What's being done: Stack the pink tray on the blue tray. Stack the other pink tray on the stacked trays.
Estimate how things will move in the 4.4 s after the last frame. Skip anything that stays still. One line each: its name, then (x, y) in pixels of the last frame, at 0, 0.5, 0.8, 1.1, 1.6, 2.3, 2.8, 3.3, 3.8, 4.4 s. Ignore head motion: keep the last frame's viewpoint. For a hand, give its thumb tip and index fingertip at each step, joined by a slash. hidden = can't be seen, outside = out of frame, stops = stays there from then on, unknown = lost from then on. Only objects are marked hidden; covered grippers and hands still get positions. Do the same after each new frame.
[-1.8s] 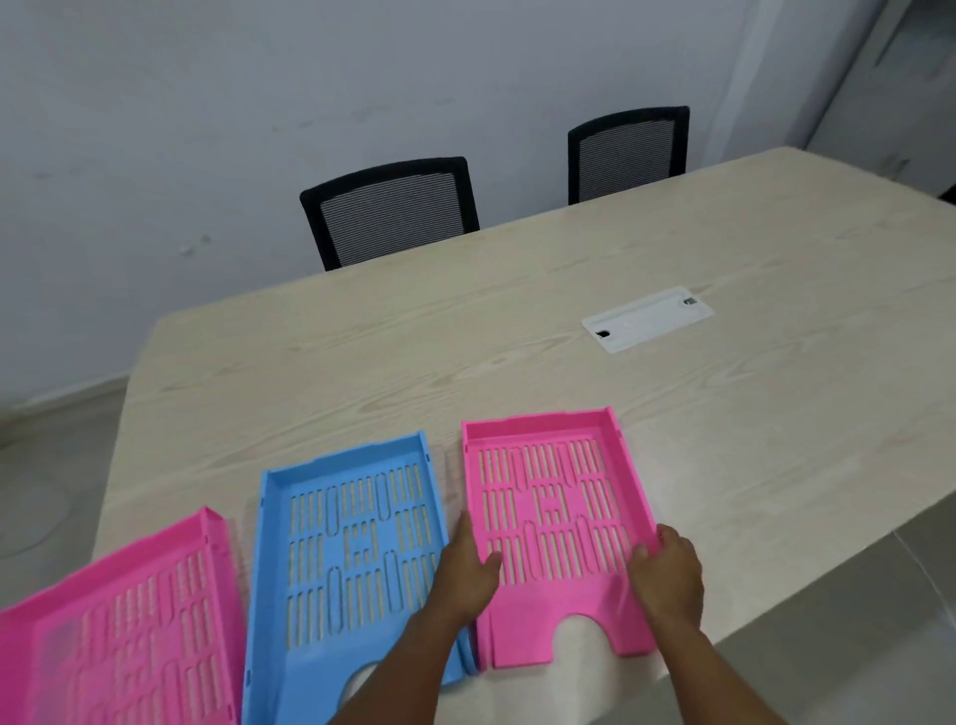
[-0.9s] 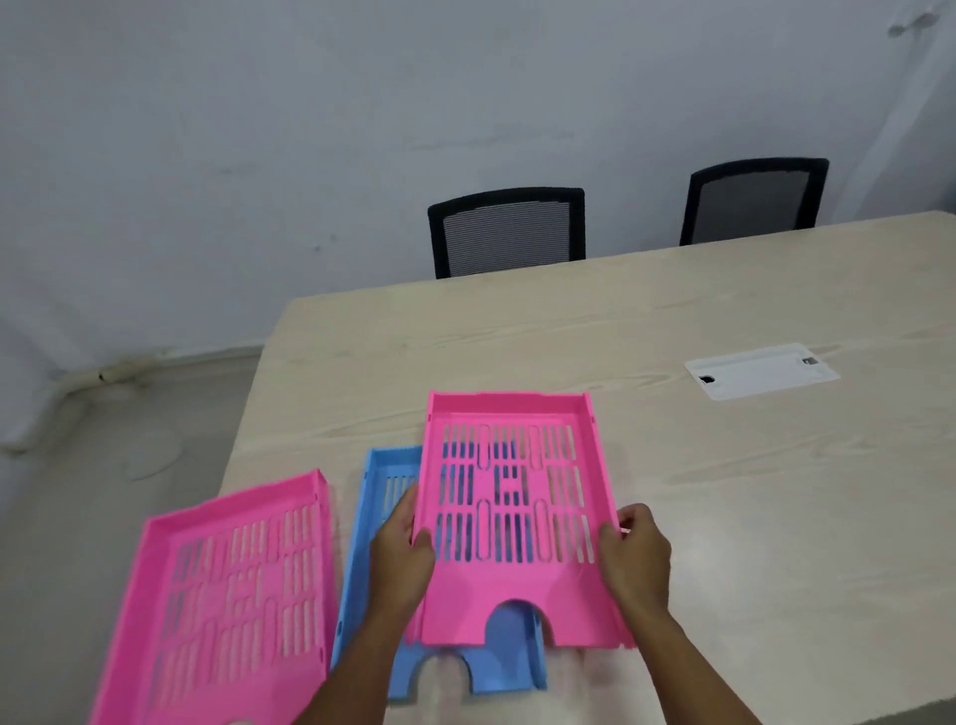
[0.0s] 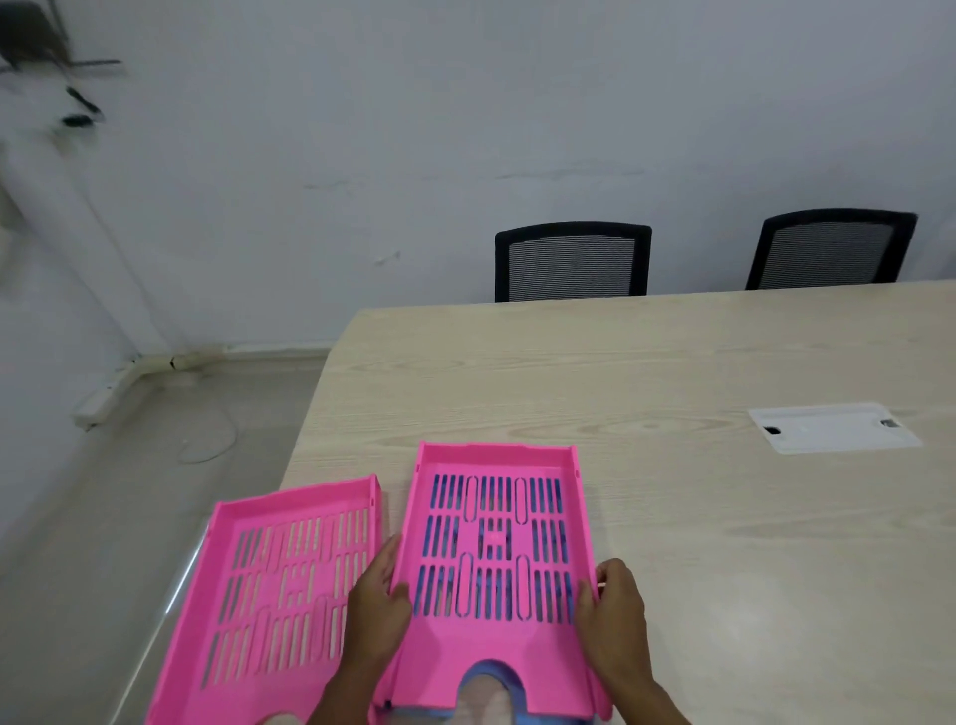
pink plastic tray: (494, 568) (503, 567) (514, 562) stops
pink plastic tray: (284, 607) (284, 607) (284, 607) (284, 607) (284, 607) (284, 607) (284, 607) (289, 614) (291, 619) (300, 545)
left hand: (399, 597)/(395, 535) (415, 587)/(411, 553) (426, 588)/(419, 561) (420, 583)/(410, 556) (417, 582)/(407, 554) (447, 553)/(414, 535) (355, 576)/(341, 553) (210, 646)/(203, 616) (157, 709)/(174, 675) (169, 626)/(168, 613)
right hand: (589, 583)/(593, 594) (594, 579)/(582, 571) (610, 547)/(597, 577) (606, 545)/(599, 574) (602, 551)/(595, 579) (590, 543)/(588, 523) (479, 529)/(481, 503) (341, 585)/(354, 547) (360, 625)/(366, 593) (381, 535)/(390, 499)

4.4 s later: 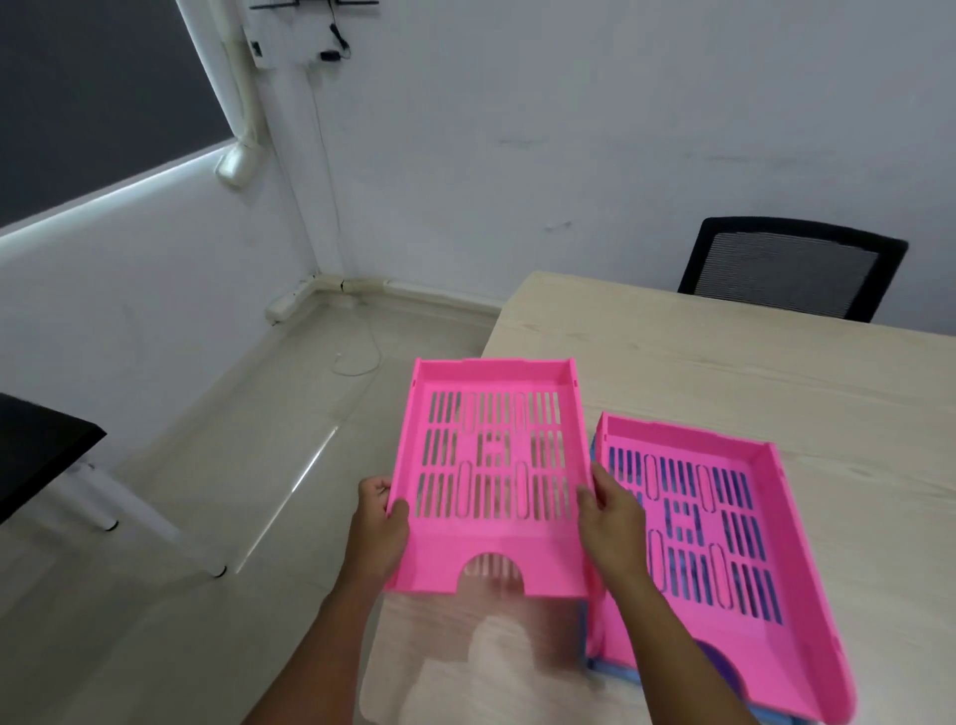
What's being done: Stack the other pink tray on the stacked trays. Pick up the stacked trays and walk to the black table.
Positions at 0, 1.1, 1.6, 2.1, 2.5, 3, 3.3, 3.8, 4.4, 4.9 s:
pink plastic tray: (693, 553) (693, 553) (693, 553) (693, 553) (697, 561) (701, 558) (687, 568) (575, 570) (220, 700) outside
blue plastic tray: (683, 567) (683, 567) (683, 567) (683, 567) (692, 576) (696, 572) (682, 581) (574, 581) (235, 706) outside
pink plastic tray: (491, 472) (713, 533) (721, 537) (718, 532) (699, 533) (706, 532) (691, 543) (573, 547) (198, 686) outside
left hand: (395, 503)/(395, 492) (614, 549)/(615, 536) (623, 551)/(623, 537) (667, 505)/(617, 486) (616, 479)/(589, 486) (644, 502)/(637, 500) (615, 523)/(620, 510) (488, 572)/(497, 550) outside outside
right hand: (586, 489)/(596, 458) (846, 571)/(824, 528) (855, 577)/(838, 538) (838, 553)/(826, 532) (830, 523)/(783, 535) (813, 531)/(777, 536) (796, 539)/(762, 544) (662, 505)/(636, 517) (273, 582)/(265, 605) outside

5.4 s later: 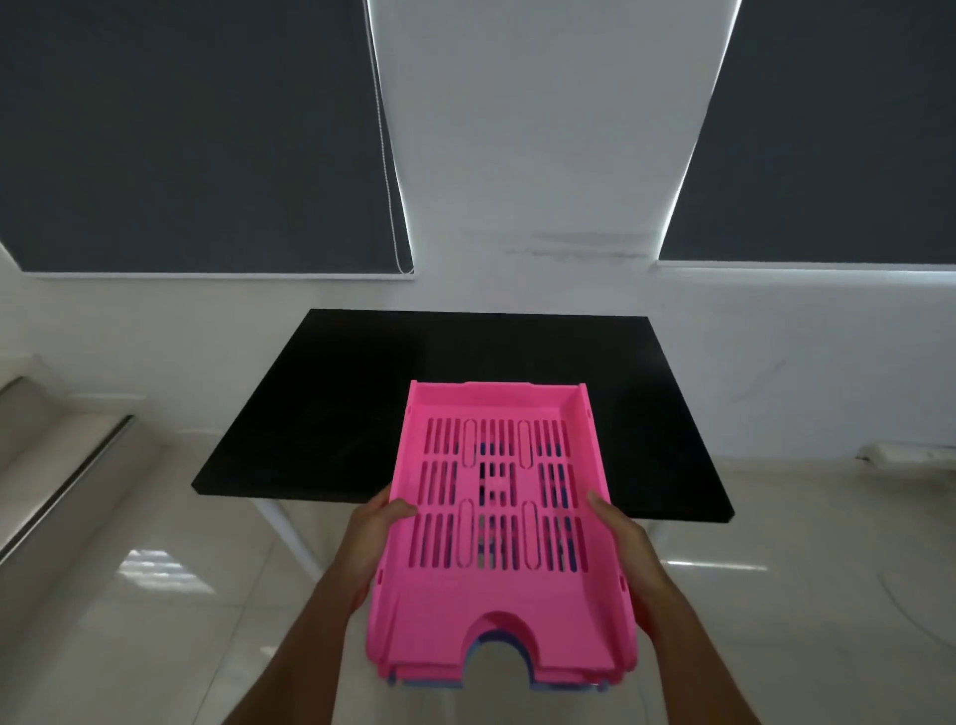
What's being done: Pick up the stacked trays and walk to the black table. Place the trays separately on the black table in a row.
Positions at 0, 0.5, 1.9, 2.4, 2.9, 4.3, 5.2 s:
pink plastic tray: (497, 541) (474, 429) (470, 386) (470, 386) (470, 386) (471, 385) (362, 365)
blue plastic tray: (497, 553) (475, 442) (471, 401) stops
pink plastic tray: (497, 520) (476, 421) (561, 356) (607, 390) (610, 413) stops
left hand: (414, 510)/(425, 490) (412, 403)/(419, 389) (510, 315)/(516, 301) (577, 347)/(551, 337) (584, 373)/(555, 367) (420, 375)/(428, 375) (300, 363)/(312, 360)
right hand: (588, 497)/(564, 507) (532, 388)/(520, 398) (618, 323)/(613, 303) (671, 359)/(661, 336) (671, 377)/(658, 371) (526, 371)/(532, 357) (419, 355)/(411, 349)

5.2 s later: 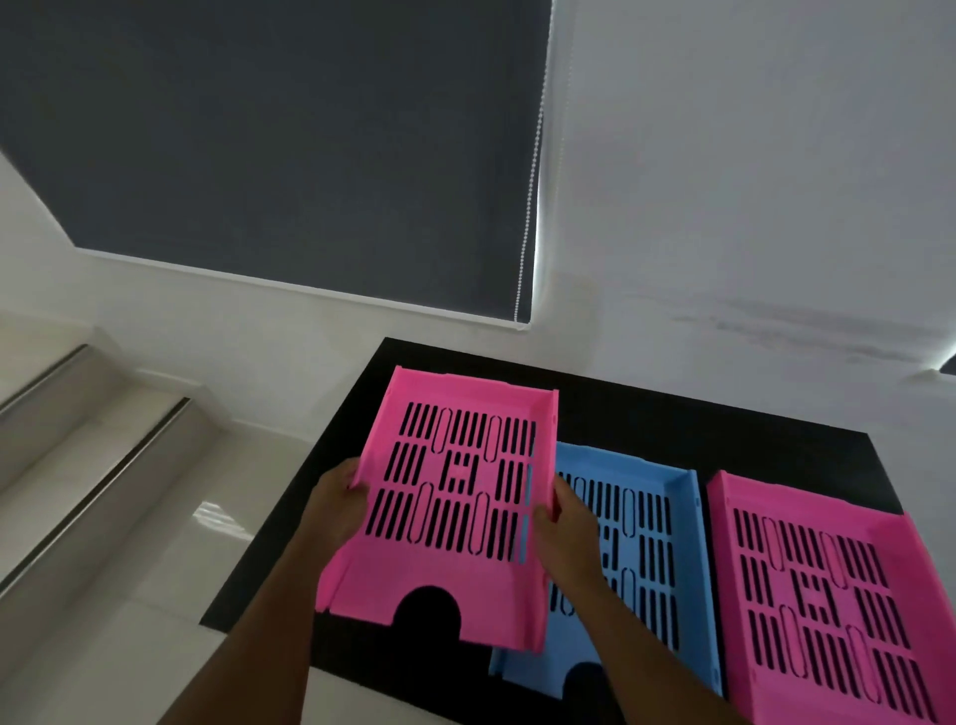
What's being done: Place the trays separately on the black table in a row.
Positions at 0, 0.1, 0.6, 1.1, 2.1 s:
pink plastic tray: (451, 501) (427, 502) (400, 516) (409, 524) (424, 524)
left hand: (361, 489)/(379, 479) (335, 494)/(353, 481) (319, 509)/(335, 508) (331, 514)/(343, 510) (525, 552)/(496, 507)
right hand: (541, 507)/(529, 492) (513, 506)/(501, 488) (480, 522)/(472, 501) (493, 535)/(479, 519) (696, 606)/(719, 612)

